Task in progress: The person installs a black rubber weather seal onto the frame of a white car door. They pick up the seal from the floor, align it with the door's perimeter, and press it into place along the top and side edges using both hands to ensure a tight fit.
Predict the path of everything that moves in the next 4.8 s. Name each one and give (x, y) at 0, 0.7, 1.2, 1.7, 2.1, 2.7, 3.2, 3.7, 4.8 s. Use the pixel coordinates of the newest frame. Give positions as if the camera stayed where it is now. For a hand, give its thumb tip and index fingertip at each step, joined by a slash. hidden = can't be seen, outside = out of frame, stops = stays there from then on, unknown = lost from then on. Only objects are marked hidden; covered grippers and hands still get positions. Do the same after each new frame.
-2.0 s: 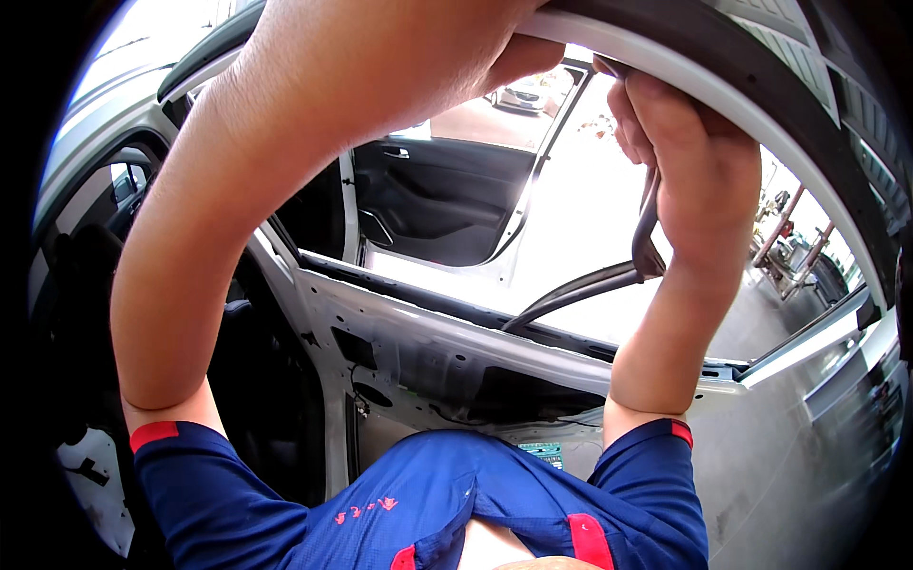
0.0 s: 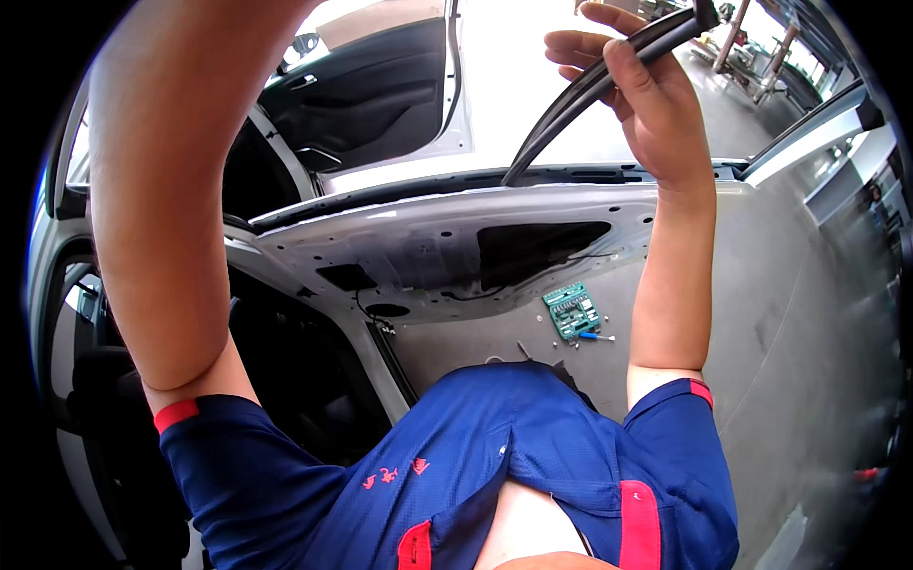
right hand: (607, 37)/(593, 16) (615, 151)/(615, 137) (231, 183)/(217, 175) (101, 187)/(91, 174) (93, 195)/(81, 183) (101, 193)/(86, 174) (103, 198)/(91, 184) (102, 189)/(99, 186) (90, 202)/(97, 200)

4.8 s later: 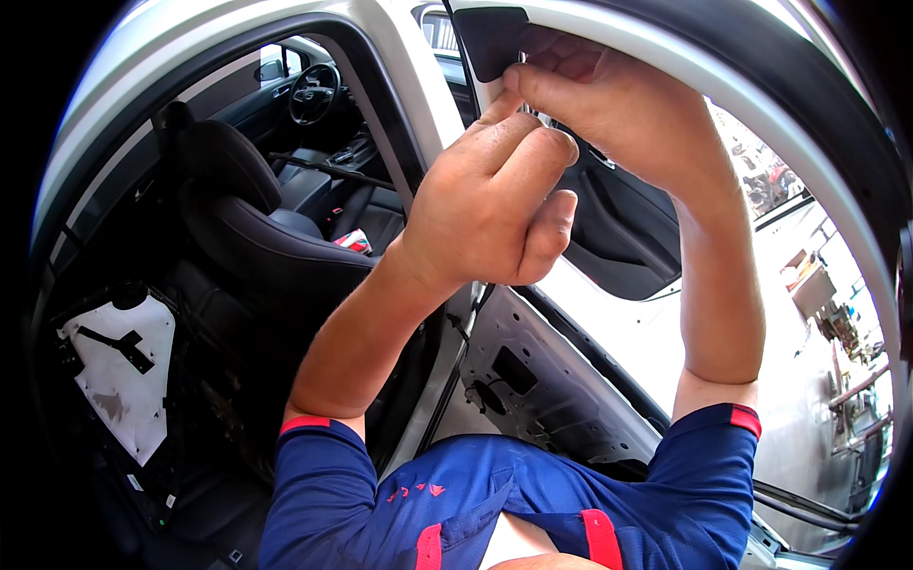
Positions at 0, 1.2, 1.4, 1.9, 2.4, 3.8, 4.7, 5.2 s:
left hand: (577, 192)/(562, 156) (506, 85)/(447, 28) (518, 67)/outside (520, 60)/outside (496, 56)/outside outside outside unknown
right hand: (503, 74)/(497, 80) (515, 81)/(525, 50) (510, 74)/(513, 37) (527, 67)/(522, 43) (524, 77)/(527, 54) (528, 53)/(530, 27) (518, 92)/(512, 69) (517, 111)/(530, 111)

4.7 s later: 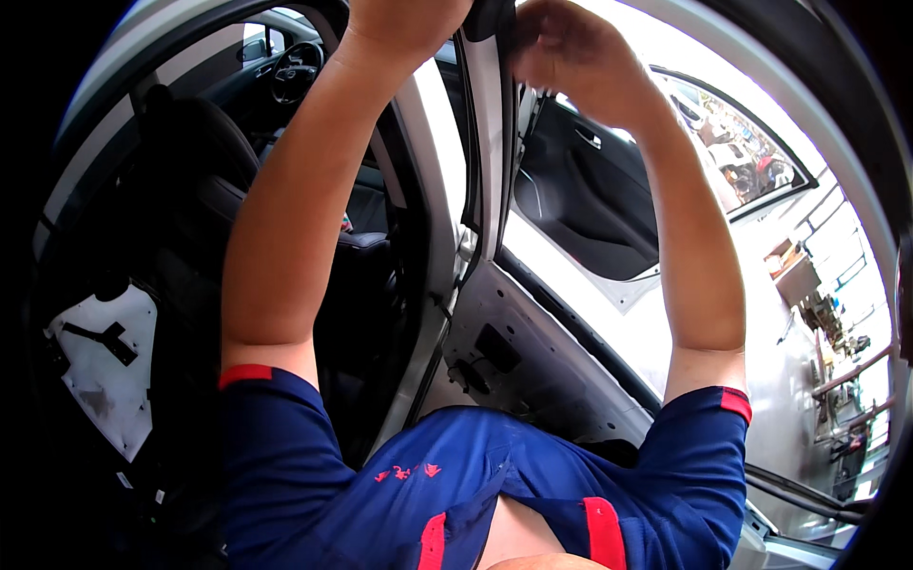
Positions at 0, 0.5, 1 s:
right hand: (508, 61)/(503, 39) (507, 80)/(520, 82) (473, 450)/(474, 438)

